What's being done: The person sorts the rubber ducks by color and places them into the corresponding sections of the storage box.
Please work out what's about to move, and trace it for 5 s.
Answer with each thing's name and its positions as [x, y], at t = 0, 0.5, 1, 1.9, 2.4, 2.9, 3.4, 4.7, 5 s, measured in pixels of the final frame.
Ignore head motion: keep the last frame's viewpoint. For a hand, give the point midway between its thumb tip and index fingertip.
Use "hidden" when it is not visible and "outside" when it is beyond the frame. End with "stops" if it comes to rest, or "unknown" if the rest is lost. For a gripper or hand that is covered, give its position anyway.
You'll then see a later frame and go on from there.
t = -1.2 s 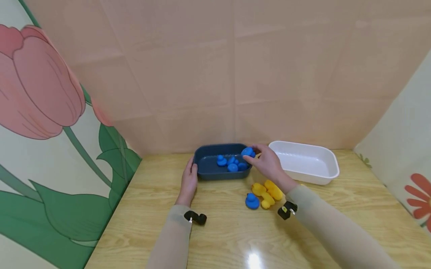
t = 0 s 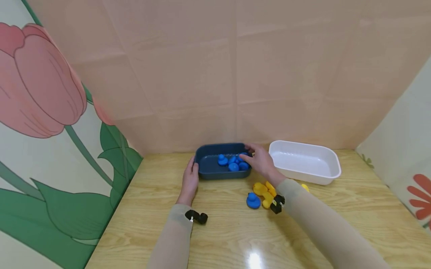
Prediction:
blue rubber duck: [253, 201] [253, 201] [253, 201] [253, 201] [253, 201] [253, 201] [253, 200] [249, 193] [248, 188]
right hand: [250, 150] [252, 152] [253, 163] [257, 185] [258, 193] [258, 197] [259, 200] [257, 195] [256, 189]

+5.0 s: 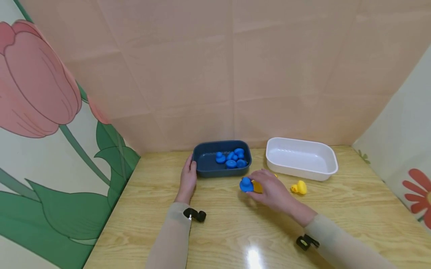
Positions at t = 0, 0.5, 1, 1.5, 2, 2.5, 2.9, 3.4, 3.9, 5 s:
blue rubber duck: [246, 185] [242, 174] [235, 166] [230, 162] [225, 160] [224, 160] [224, 159] [223, 159] [205, 167] [205, 167]
right hand: [254, 187] [250, 175] [243, 167] [238, 163] [233, 161] [231, 161] [231, 160] [231, 160] [233, 160] [248, 158]

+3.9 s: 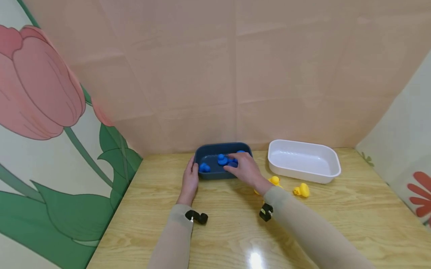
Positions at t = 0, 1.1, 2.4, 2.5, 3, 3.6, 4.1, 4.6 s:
left hand: [202, 159] [203, 159] [203, 159] [202, 158] [201, 157] [201, 157] [208, 157] [218, 159]
right hand: [234, 162] [250, 160] [274, 160] [278, 161] [292, 164] [309, 164] [325, 163] [337, 163]

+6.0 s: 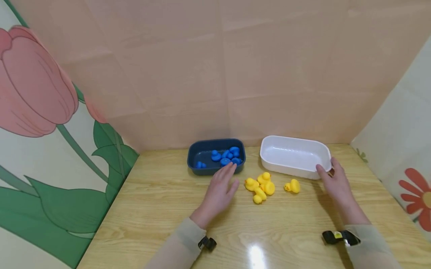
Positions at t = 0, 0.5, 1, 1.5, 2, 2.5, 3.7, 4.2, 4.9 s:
white plastic tray: [296, 157] [290, 155] [285, 155] [282, 154] [280, 154] [278, 154] stops
yellow rubber duck: [251, 184] [251, 184] [251, 184] [251, 184] [251, 184] [252, 184] [252, 185] [251, 184] [248, 172]
left hand: [246, 172] [250, 176] [252, 180] [256, 181] [260, 182] [261, 184] [262, 186] [261, 185] [257, 172]
right hand: [336, 161] [328, 157] [324, 155] [320, 154] unknown

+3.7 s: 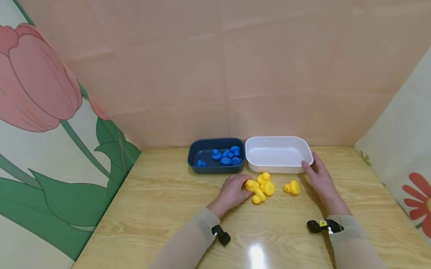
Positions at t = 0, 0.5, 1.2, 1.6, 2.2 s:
yellow rubber duck: [251, 185] [250, 184] [247, 172] [246, 160] [250, 153]
left hand: [261, 186] [260, 185] [256, 172] [255, 161] [260, 153]

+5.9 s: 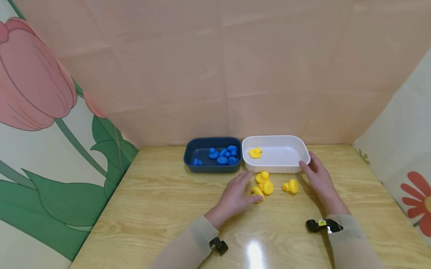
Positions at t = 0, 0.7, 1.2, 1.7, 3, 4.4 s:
yellow rubber duck: [257, 194] [257, 194] [257, 194] [257, 194] [254, 185] [255, 155]
left hand: [266, 184] [267, 189] [267, 191] [266, 194] [263, 185] [263, 154]

